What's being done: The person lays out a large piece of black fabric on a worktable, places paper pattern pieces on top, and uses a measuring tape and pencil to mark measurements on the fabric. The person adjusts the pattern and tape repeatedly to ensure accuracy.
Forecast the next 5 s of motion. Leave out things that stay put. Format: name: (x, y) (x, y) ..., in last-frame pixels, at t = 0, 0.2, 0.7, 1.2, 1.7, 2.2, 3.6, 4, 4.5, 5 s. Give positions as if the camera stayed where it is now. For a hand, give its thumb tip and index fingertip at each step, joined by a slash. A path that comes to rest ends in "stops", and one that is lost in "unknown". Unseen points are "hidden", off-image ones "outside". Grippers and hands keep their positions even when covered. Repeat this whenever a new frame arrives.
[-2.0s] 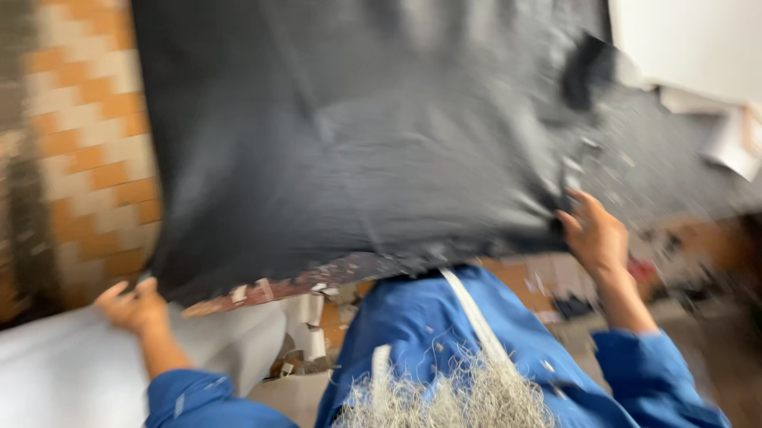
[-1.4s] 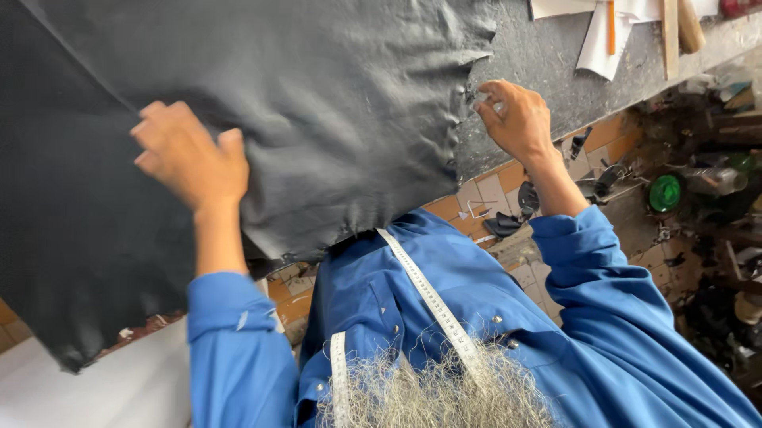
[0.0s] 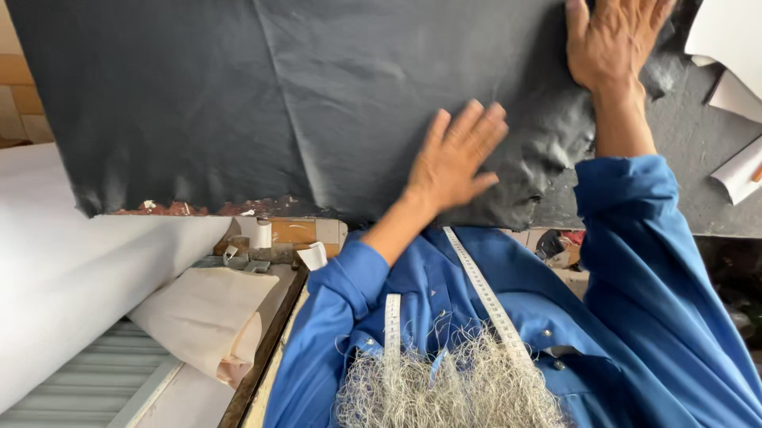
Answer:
wide curved cardboard pattern marked S: (732, 30) (732, 30) (732, 30) (732, 30) outside outside outside outside outside outside
red-handled scissors: hidden hidden hidden hidden hidden outside outside outside outside (596, 46)
printed sheet with jacket photos: hidden hidden hidden hidden hidden outside outside outside outside (723, 50)
left hand: (489, 170)/(494, 111) (346, 89)/(312, 37) (158, 100)/(95, 75) (288, 161)/(249, 115) (399, 130)/(403, 114) (530, 110)/(534, 97) outside outside outside outside

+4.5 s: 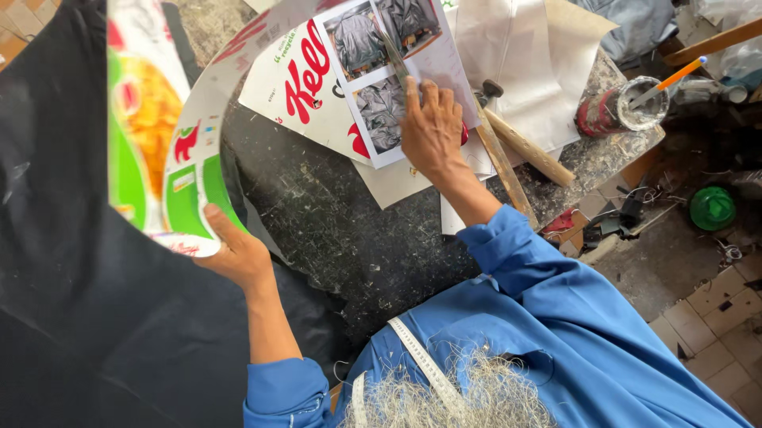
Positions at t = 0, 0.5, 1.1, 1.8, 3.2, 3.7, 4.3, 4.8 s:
wide curved cardboard pattern marked S: (161, 119) (182, 96) (294, 87) (316, 132) (325, 26) stops
narrow cardboard pattern marked S: (244, 53) (259, 68) (404, 47) (426, 67) (398, 14) stops
red-handled scissors: (411, 83) (355, 182) (402, 196) hidden (473, 126) (471, 148) stops
printed sheet with jacket photos: (393, 71) (451, 80) stops
flat wooden ruler: (500, 160) (500, 160) (500, 160) (500, 160) (571, 77) (538, 75) (540, 87) (530, 81)
wooden-handled hammer: (524, 143) (524, 143) (524, 143) (524, 143) (524, 143) (692, 20) (678, 26) (694, 61)
left hand: (214, 207)/(205, 197) (280, 208)/(266, 188) (355, 194)/(351, 158) (275, 261)/(231, 248) (513, 164)/(518, 143) (525, 2)/outside outside outside
right hand: (405, 117)/(405, 78) (360, 194)/(347, 172) (425, 171)/(418, 154) (426, 160)/(429, 141) (572, 120)/(600, 95) (558, 120)/(572, 77) (569, 125)/(573, 96) (545, 128)/(559, 98)

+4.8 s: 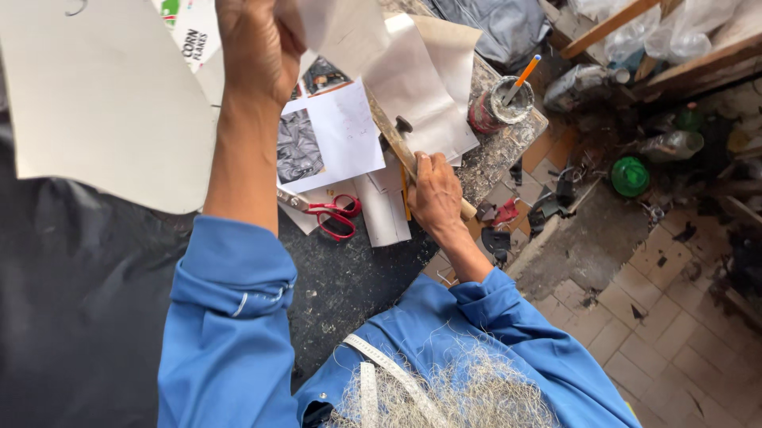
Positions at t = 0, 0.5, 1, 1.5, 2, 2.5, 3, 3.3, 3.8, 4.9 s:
paper pattern strip marked F: (339, 30) (299, 283) (274, 383) (264, 375) stops
white and yellow measuring tape: (387, 369) (387, 369) (387, 369) (387, 369) (387, 369) (456, 371) outside (383, 366) (373, 364) (383, 366)
flat wooden ruler: (393, 137) (382, 235) (382, 235) hidden hidden hidden hidden hidden hidden hidden
left hand: outside (284, 340)/(287, 303) outside outside outside outside outside (250, 376)/(239, 389) (250, 377)/(244, 368) (251, 371)/(248, 356)
right hand: (413, 181)/(419, 152) (294, 297)/(280, 237) (301, 339)/(295, 320) (327, 347)/(312, 330) outside (340, 404)/(332, 400) outside/(288, 395) (291, 384)/(294, 384) (294, 369)/(304, 380) (293, 372)/(303, 382)

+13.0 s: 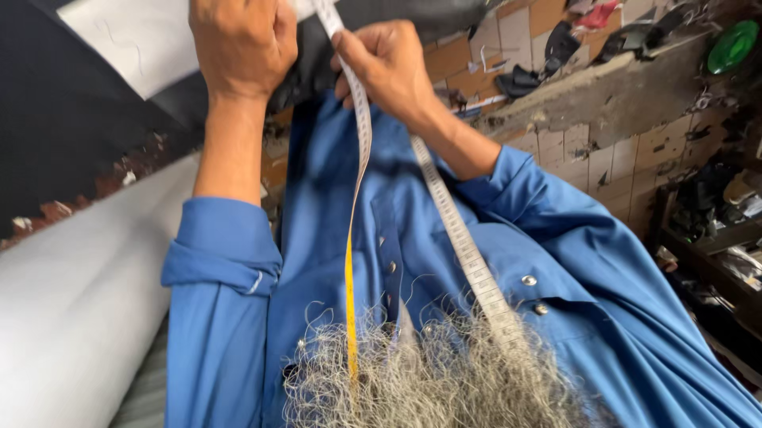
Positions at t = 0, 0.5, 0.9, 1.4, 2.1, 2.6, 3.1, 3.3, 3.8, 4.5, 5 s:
paper pattern strip marked F: (149, 36) (149, 36) (149, 36) (149, 36) (149, 36) (149, 36) (149, 36) (149, 36) (149, 36) outside outside
white and yellow measuring tape: (362, 143) (337, 101) (319, 99) (346, 55) (398, 19) stops
left hand: (269, 5)/(266, 1) (285, 5)/outside (323, 1)/outside outside outside unknown
right hand: (337, 34)/(339, 70) (361, 65)/(356, 86) outside outside outside outside outside outside outside outside outside

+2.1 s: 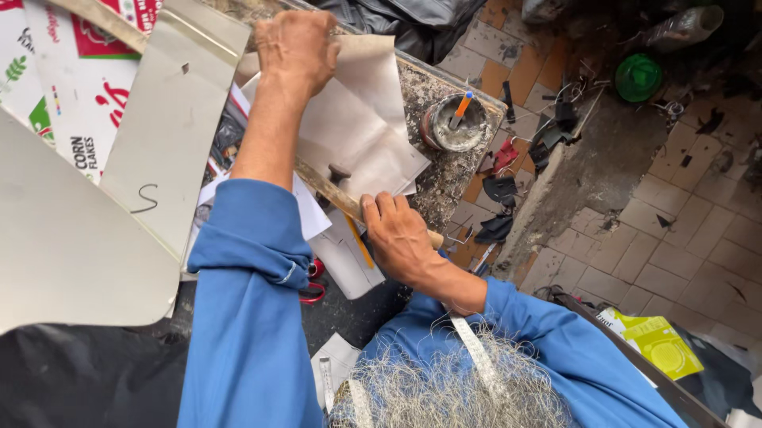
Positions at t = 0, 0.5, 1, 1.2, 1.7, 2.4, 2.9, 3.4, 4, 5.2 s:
paper pattern strip marked F: (333, 366) (333, 366) (333, 366) (333, 366) (333, 366) (321, 311) (299, 385) stops
curled paper pattern strip: (348, 256) (348, 256) (348, 256) (348, 256) (348, 256) (348, 256) (348, 256) (348, 256) (333, 259) (259, 416)
large paper pattern with curved cutout: (351, 89) (299, 63) (218, 22) (180, 178) (220, 415) outside outside stops
orange pencil: (360, 241) (362, 186) (356, 193) (342, 206) (356, 195) stops
flat wooden ruler: (331, 193) (320, 190) (321, 202) (321, 236) (324, 241) (324, 241) (324, 241) (311, 231) (338, 161) (303, 356)
wooden-handled hammer: (383, 212) (380, 210) (375, 216) hidden hidden hidden hidden hidden (352, 138) hidden
right hand: (376, 226)/(367, 195) (377, 229)/(366, 194) (360, 241)/(357, 206) (342, 264)/(346, 220) (325, 345)/(302, 338) (331, 304)/(311, 293) (361, 233)/(331, 220) (340, 239)/(334, 227) (371, 165)/(367, 145) outside

